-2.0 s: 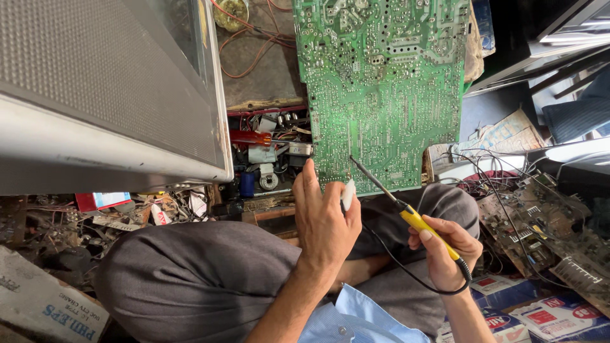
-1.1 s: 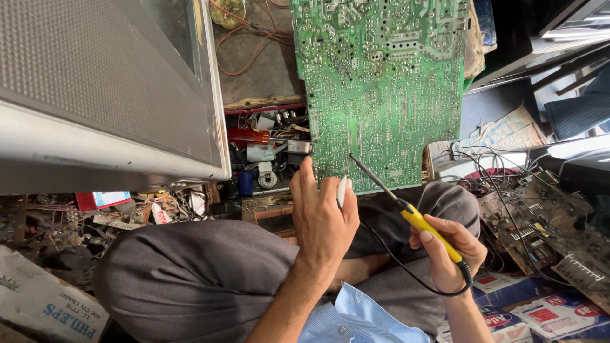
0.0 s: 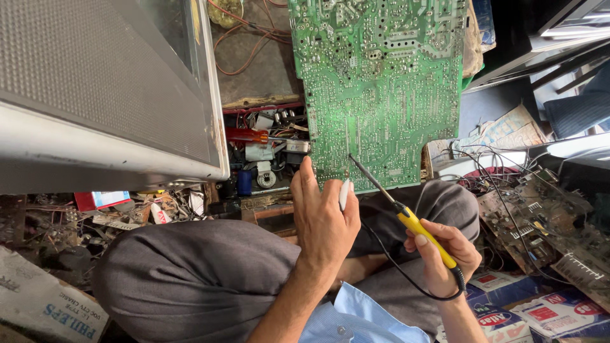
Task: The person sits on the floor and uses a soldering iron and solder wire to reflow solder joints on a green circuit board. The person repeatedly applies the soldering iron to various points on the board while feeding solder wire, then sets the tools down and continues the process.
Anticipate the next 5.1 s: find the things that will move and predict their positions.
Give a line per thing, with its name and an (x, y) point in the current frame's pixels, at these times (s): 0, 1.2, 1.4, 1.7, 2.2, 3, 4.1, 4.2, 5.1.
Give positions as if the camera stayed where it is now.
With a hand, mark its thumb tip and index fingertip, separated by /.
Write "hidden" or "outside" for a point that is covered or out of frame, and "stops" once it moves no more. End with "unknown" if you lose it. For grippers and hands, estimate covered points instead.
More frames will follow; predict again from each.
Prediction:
yellow soldering iron: (408, 219) (438, 235) (445, 229) (458, 222) (466, 214) (466, 173) (443, 160) (441, 160) (433, 158)
small white solder wire spool: (345, 193) (319, 196) (307, 192) (308, 193) (307, 185) (294, 193) stops
left hand: (350, 187)/(339, 181) (329, 190)/(324, 185) (323, 184)/(321, 178) (330, 184)/(329, 183) (331, 179)/(329, 178) (315, 188)/(312, 183) stops
right hand: (421, 235)/(423, 223) (457, 258)/(459, 243) (460, 251)/(465, 235) (471, 243)/(478, 227) (472, 237)/(479, 220) (473, 193)/(489, 179) (460, 181)/(459, 167) (461, 180)/(458, 166) (433, 180)/(444, 164)

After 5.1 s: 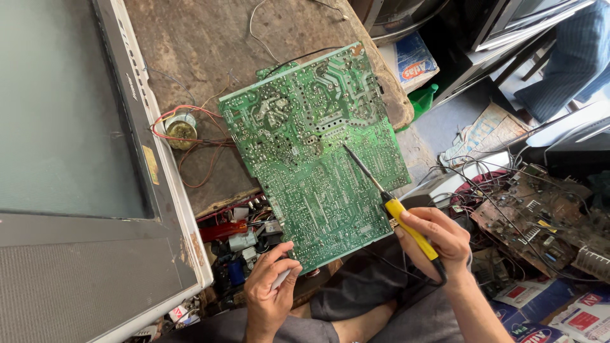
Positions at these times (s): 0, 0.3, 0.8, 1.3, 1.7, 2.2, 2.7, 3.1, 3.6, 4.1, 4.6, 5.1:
yellow soldering iron: (394, 207) (401, 200) (402, 197) (401, 197) (401, 195) (401, 198) (402, 200) (402, 197) stops
right hand: (401, 226)/(404, 212) (417, 217)/(416, 201) (423, 212)/(415, 199) (423, 210)/(413, 197) (422, 207)/(410, 196) (415, 218)/(414, 201) (418, 216)/(414, 200) (421, 212)/(414, 197) stops

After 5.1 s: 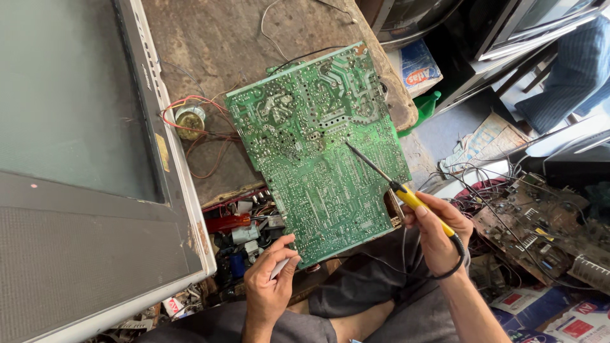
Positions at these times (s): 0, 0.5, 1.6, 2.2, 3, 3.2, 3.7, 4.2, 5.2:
yellow soldering iron: (405, 194) (406, 195) (245, 161) (356, 177) (409, 188) (407, 187) (409, 183) (408, 183) (405, 187)
right hand: (423, 210)/(418, 195) (424, 210)/(419, 195) (259, 174)/(255, 153) (374, 201)/(373, 181) (425, 201)/(425, 189) (424, 201)/(423, 189) (430, 192)/(422, 181) (427, 192)/(419, 181) (421, 200)/(420, 187)

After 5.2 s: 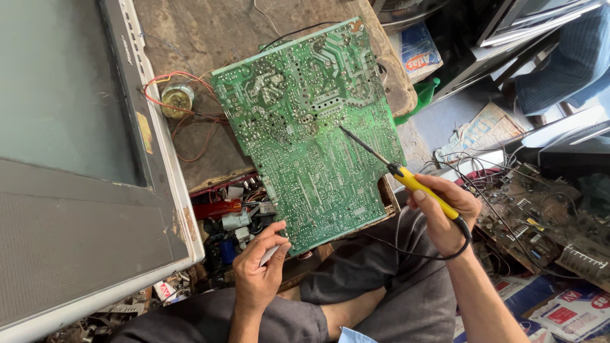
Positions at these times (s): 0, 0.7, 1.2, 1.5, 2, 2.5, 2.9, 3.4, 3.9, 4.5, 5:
yellow soldering iron: (403, 176) (401, 176) (403, 176) (422, 165) (410, 167) (404, 165) (407, 164) (413, 150) (416, 151) (415, 160) (418, 159)
right hand: (419, 190)/(418, 176) (418, 190)/(417, 176) (419, 192)/(418, 178) (439, 178)/(440, 165) (426, 185)/(424, 167) (420, 188)/(414, 172) (425, 191)/(419, 171) (431, 169)/(428, 153) (435, 168)/(432, 152) (436, 171)/(428, 158) (434, 177)/(432, 160)

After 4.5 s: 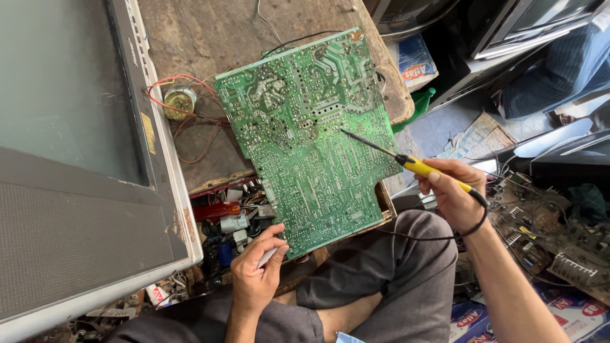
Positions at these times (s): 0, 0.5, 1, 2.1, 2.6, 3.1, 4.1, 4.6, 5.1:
yellow soldering iron: (414, 165) (417, 164) (406, 175) (404, 177) (408, 177) (404, 179) (401, 178) (397, 180) (394, 175)
right hand: (434, 176)/(427, 163) (432, 181)/(431, 165) (418, 195)/(415, 179) (416, 198)/(413, 180) (422, 191)/(423, 175) (420, 192)/(417, 178) (412, 196)/(414, 180) (407, 199)/(407, 181) (411, 200)/(411, 183)

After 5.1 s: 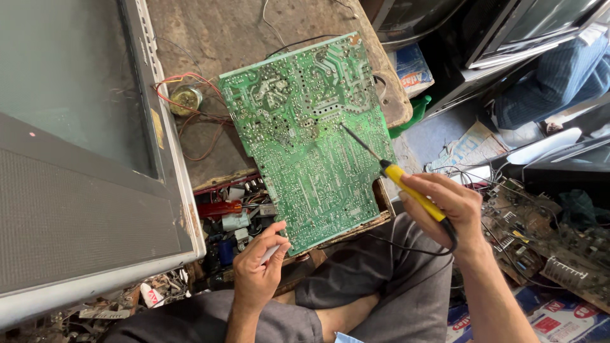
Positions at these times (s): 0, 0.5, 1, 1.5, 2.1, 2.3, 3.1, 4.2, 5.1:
yellow soldering iron: (394, 172) (426, 215) (423, 215) (400, 175) (395, 172) (396, 174) (449, 202) (453, 223) (392, 261)
small white solder wire spool: (270, 253) (268, 253) (269, 251) (269, 252) (268, 254) (269, 254) (283, 258) (288, 236) (308, 232)
left hand: (288, 243)/(284, 239) (287, 243)/(283, 237) (288, 241)/(284, 236) (288, 243)/(285, 240) (287, 244)/(284, 239) (288, 244)/(284, 239) (298, 245)/(293, 242) (304, 221)/(302, 220) (321, 225)/(314, 223)
right hand: (410, 196)/(410, 180) (441, 218)/(427, 219) (443, 220)/(426, 213) (411, 196)/(409, 180) (409, 196)/(404, 178) (408, 195)/(403, 177) (456, 218)/(466, 207) (463, 238)/(470, 226) (406, 280)/(407, 263)

